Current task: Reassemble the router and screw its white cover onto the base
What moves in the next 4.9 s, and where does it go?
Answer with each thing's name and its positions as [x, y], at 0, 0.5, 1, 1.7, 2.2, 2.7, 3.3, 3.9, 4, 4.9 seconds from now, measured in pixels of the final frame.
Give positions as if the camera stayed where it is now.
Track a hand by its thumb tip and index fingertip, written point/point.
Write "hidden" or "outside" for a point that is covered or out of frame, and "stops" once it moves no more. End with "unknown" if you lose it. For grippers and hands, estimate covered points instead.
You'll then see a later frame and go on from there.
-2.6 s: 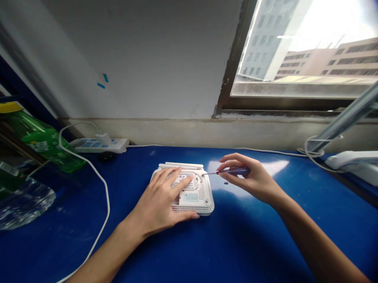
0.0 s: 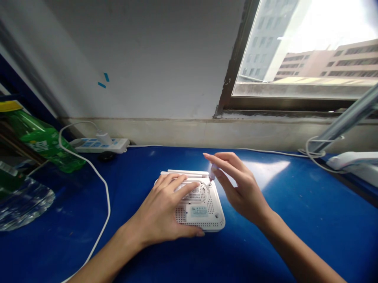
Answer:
left hand: [201, 238]/[199, 184] [201, 236]/[199, 184] [201, 238]/[200, 184] [197, 226]/[201, 182] stops
right hand: [216, 171]/[204, 155] [218, 169]/[209, 153] [220, 167]/[209, 150] [214, 169]/[208, 160] [212, 171]/[205, 161] [213, 170]/[209, 163] [216, 168]/[206, 155] [214, 171]/[203, 158] [211, 172]/[203, 161] [215, 169]/[205, 156]

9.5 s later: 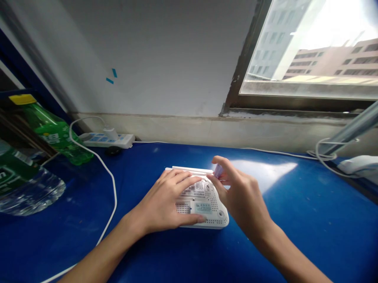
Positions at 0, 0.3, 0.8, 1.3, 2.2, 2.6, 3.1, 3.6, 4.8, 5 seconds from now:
purple-handled screwdriver: [217, 173] [223, 169] [241, 164] [238, 165] [243, 161] [240, 169] [231, 175] [232, 174] [230, 177] [234, 174]
small dark screw: [232, 183] [232, 183] [232, 183] [232, 183] [232, 183] [228, 199] [221, 206] [221, 203] hidden hidden
left hand: [205, 223]/[204, 181] [203, 221]/[203, 180] [199, 222]/[202, 180] [199, 220]/[202, 181] [199, 221]/[202, 181] [200, 219]/[202, 180] [202, 215]/[199, 178] [202, 213]/[199, 177] [203, 216]/[224, 207] [204, 216]/[223, 207]
right hand: [213, 174]/[210, 162] [216, 175]/[214, 154] [235, 168]/[234, 147] [233, 169]/[232, 148] [235, 164]/[241, 143] [232, 176]/[237, 146] [224, 184]/[225, 152] [226, 184]/[229, 154] [223, 188]/[223, 158] [226, 183]/[229, 154]

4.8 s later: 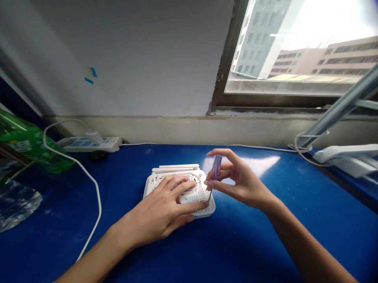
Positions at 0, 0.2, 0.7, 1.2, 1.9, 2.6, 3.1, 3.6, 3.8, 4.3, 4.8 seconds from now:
purple-handled screwdriver: [214, 175] [218, 171] [215, 186] [214, 188] [214, 189] [213, 190] [213, 191] [211, 193] [206, 190] [208, 191] [208, 188]
left hand: [190, 216]/[210, 204] [191, 215]/[209, 204] [189, 219]/[199, 190] stops
right hand: [208, 186]/[208, 157] [210, 181]/[213, 152] [208, 193]/[208, 175] [202, 194]/[208, 184] [203, 194]/[207, 185] [205, 200]/[199, 179] [208, 194]/[198, 180] [210, 194]/[197, 181] [215, 190]/[195, 177] [214, 192]/[198, 181] [216, 189]/[200, 175]

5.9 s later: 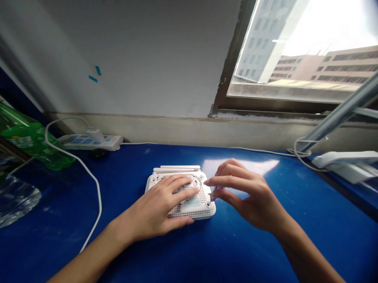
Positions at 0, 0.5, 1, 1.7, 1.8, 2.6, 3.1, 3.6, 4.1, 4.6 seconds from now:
purple-handled screwdriver: [217, 193] [218, 194] [217, 192] [217, 190] [217, 190] [213, 187] [210, 189] [208, 193] [213, 191] [216, 193]
left hand: [189, 220]/[201, 191] [189, 221]/[201, 192] [190, 220]/[197, 185] [188, 217]/[192, 180] [187, 216]/[191, 181] [186, 215]/[191, 182] [183, 209]/[189, 182] [181, 208]/[189, 183] [183, 204]/[190, 183] [182, 203]/[189, 183]
right hand: [213, 193]/[206, 185] [214, 196]/[209, 188] [217, 197]/[212, 190] [209, 195]/[206, 186] [209, 193]/[202, 176] [217, 184]/[202, 170] [213, 186]/[200, 175] [208, 191]/[199, 181] [211, 185]/[204, 179] [212, 192]/[203, 185]

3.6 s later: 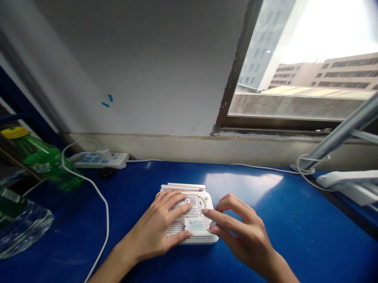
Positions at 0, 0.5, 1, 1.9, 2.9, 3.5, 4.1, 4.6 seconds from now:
purple-handled screwdriver: [214, 226] [218, 222] [221, 226] [220, 223] [219, 220] [220, 219] [220, 222] [222, 224]
right hand: [214, 223]/[205, 213] [216, 215]/[209, 210] [217, 224]/[208, 217] [224, 227]/[208, 210] [215, 226]/[204, 209] [216, 225]/[207, 208] [211, 231]/[208, 210] [214, 227]/[211, 220]

